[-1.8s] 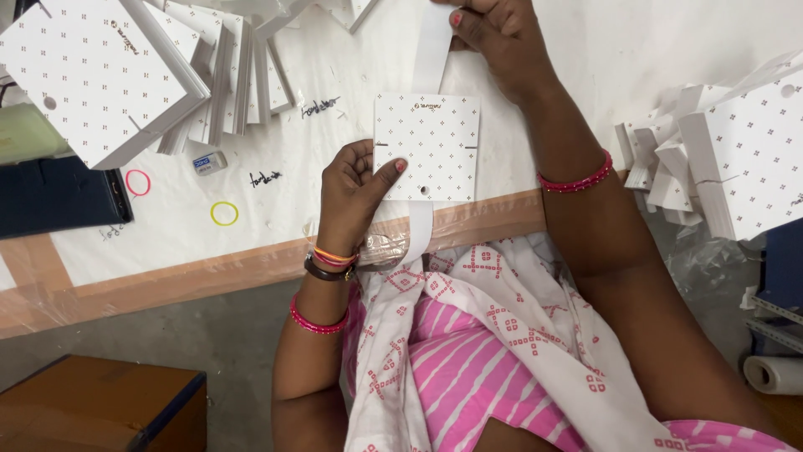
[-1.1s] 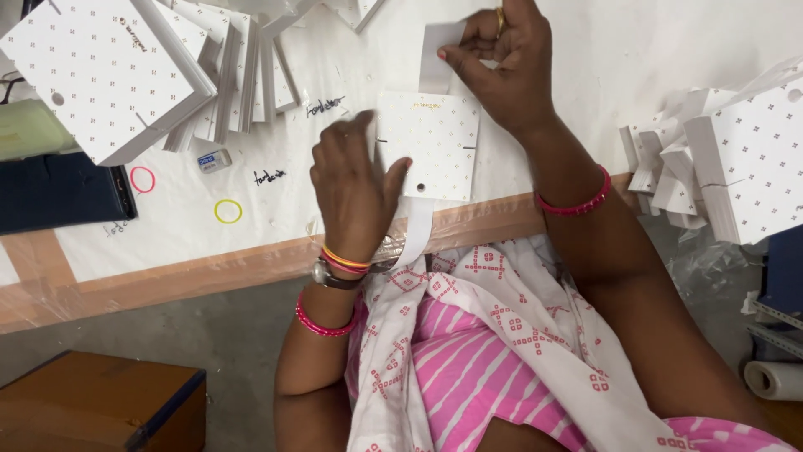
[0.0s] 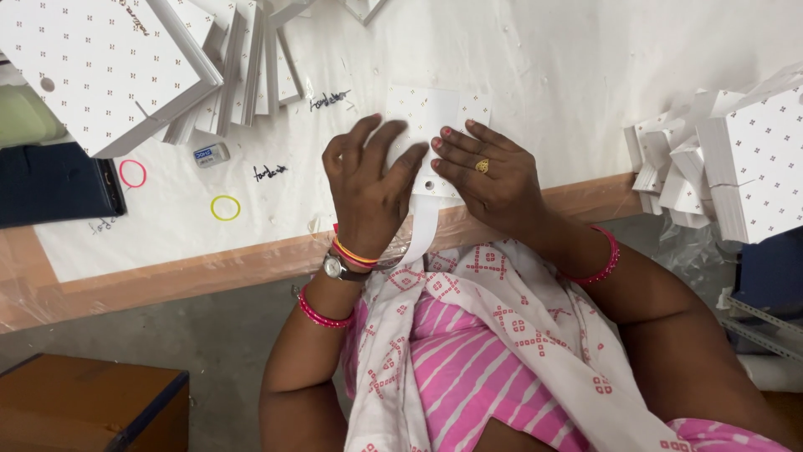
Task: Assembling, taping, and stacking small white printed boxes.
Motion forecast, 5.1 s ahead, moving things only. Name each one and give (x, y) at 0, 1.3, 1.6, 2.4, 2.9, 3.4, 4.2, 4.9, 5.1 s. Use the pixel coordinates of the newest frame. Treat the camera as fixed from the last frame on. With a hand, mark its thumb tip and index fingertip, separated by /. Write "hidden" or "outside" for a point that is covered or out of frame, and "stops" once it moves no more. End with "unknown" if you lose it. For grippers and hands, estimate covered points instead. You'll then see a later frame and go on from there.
white paper band strip: (435, 132) (430, 205) (429, 159) (442, 131) (443, 132) (440, 135) (432, 120) (444, 119) (443, 120)
left hand: (417, 161)/(419, 144) (408, 247)/(431, 230) (421, 181)/(418, 171) (438, 89)/(428, 88) (432, 106)/(427, 80) (438, 191)/(421, 177) (437, 177)/(434, 148) (440, 177)/(399, 98) (435, 177)/(429, 127)
right hand: (441, 168)/(436, 164) (439, 204)/(431, 165) (428, 217)/(434, 169) (427, 192)/(432, 172) (429, 194)/(433, 174) (432, 194)/(431, 168) (430, 196)/(450, 179) (434, 198)/(440, 165) (434, 199)/(441, 145)

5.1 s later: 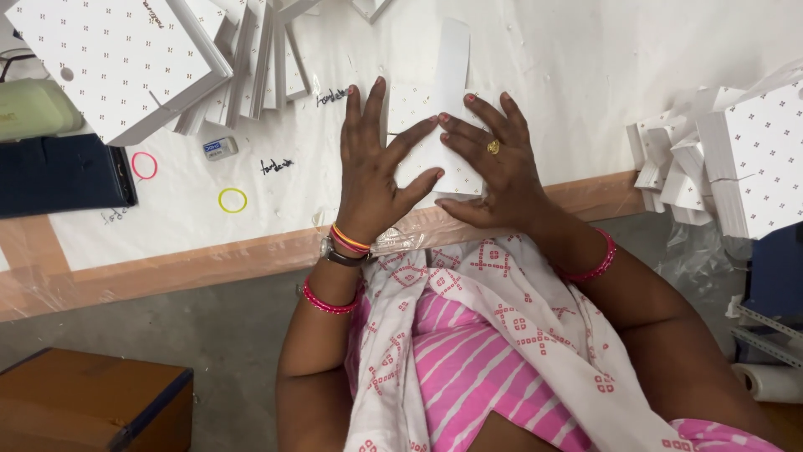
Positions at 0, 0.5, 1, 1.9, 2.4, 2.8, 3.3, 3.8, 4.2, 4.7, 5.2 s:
left hand: (440, 171)/(434, 120) (425, 166)/(433, 123) (409, 162)/(431, 122) (419, 168)/(431, 120) (406, 161)/(430, 121) (411, 167)/(432, 121) (400, 162)/(430, 120) (400, 162)/(428, 120) (424, 181)/(429, 123) (431, 183)/(421, 110) (437, 141)/(430, 91)
right hand: (438, 193)/(446, 138) (465, 185)/(454, 129) (452, 199)/(464, 111) (451, 205)/(449, 120) (449, 193)/(472, 85) (448, 199)/(477, 84) (442, 208)/(467, 106) (444, 156)/(459, 42) (461, 192)/(455, 55) (447, 220)/(453, 98) (441, 200)/(449, 129)

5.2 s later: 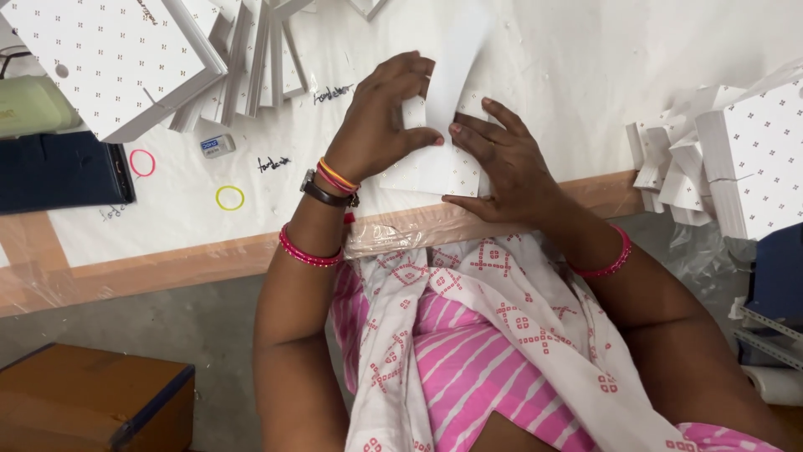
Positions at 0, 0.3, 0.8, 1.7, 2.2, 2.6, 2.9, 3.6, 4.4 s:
white paper band strip: (442, 116) (418, 145) (425, 156) (432, 122) (436, 116) (441, 112) (441, 114) (424, 163) (425, 179)
left hand: (440, 140)/(433, 91) (441, 135)/(430, 135) (438, 136)/(424, 133) (444, 127)/(451, 84) (440, 125)/(435, 99) (442, 121)/(438, 99) (427, 70)/(420, 33) (442, 102)/(462, 80) (456, 117)/(439, 129)
right hand: (444, 199)/(452, 128) (443, 199)/(448, 131) (439, 200)/(452, 163) (436, 196)/(455, 161) (433, 197)/(435, 157) (435, 195)/(438, 159) stops

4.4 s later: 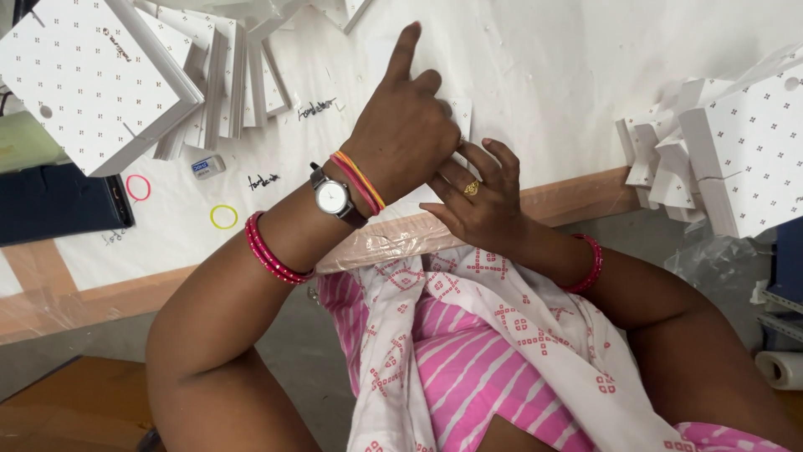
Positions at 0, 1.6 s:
white paper band strip: (412, 195) (425, 140)
left hand: (436, 132)/(421, 145) (414, 133)/(404, 132)

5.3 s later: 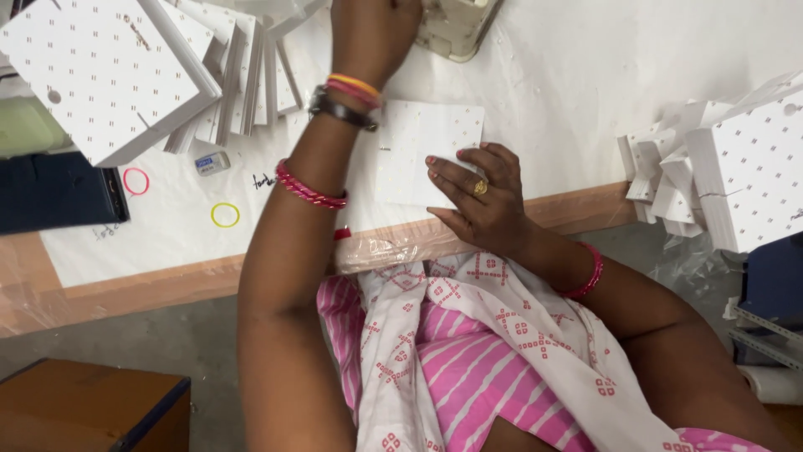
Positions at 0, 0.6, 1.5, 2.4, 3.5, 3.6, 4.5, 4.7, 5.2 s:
white paper band strip: (433, 144) (436, 151) (433, 160) (440, 120) (432, 149) (434, 150) (430, 152) stops
right hand: (427, 209)/(433, 174) (426, 210)/(432, 172) (425, 212)/(431, 171) (426, 211)/(432, 173) (427, 208)/(433, 170) (427, 207)/(433, 169) (429, 213)/(444, 186) (429, 218)/(447, 176) (454, 202)/(492, 134)

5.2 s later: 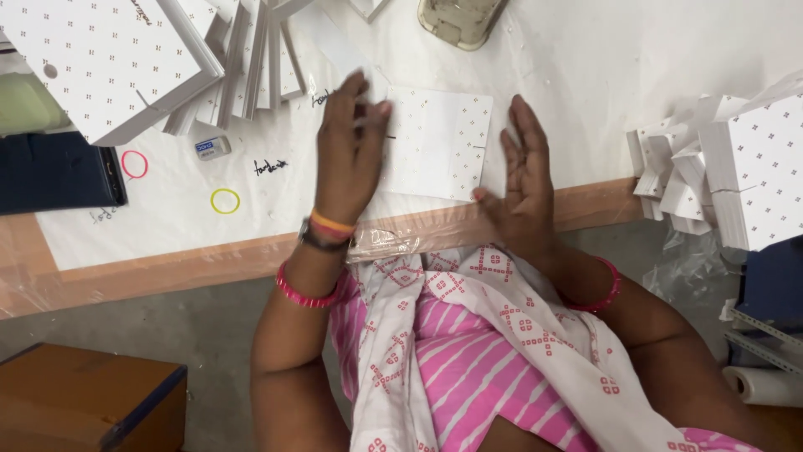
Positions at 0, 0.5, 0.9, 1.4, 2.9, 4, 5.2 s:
stack of white patterned cards: (437, 143) (451, 146) (453, 167) (455, 156) (531, 133) (645, 35) (583, 70)
white paper band strip: (435, 143) (454, 146) (455, 171) (458, 157) (532, 133) (647, 32) (579, 75)
left hand: (396, 113)/(372, 79) (415, 182)/(369, 120) (426, 196)/(395, 122) (428, 179)/(388, 103) (431, 147)/(428, 111) (478, 128)/(481, 97) (534, 72)/(518, 38)
right hand: (462, 194)/(503, 126) (492, 178)/(540, 118) (471, 186)/(514, 109) (461, 172)/(542, 94) (551, 156)/(548, 115) (618, 78)/(702, 67) (627, 134)/(636, 97)

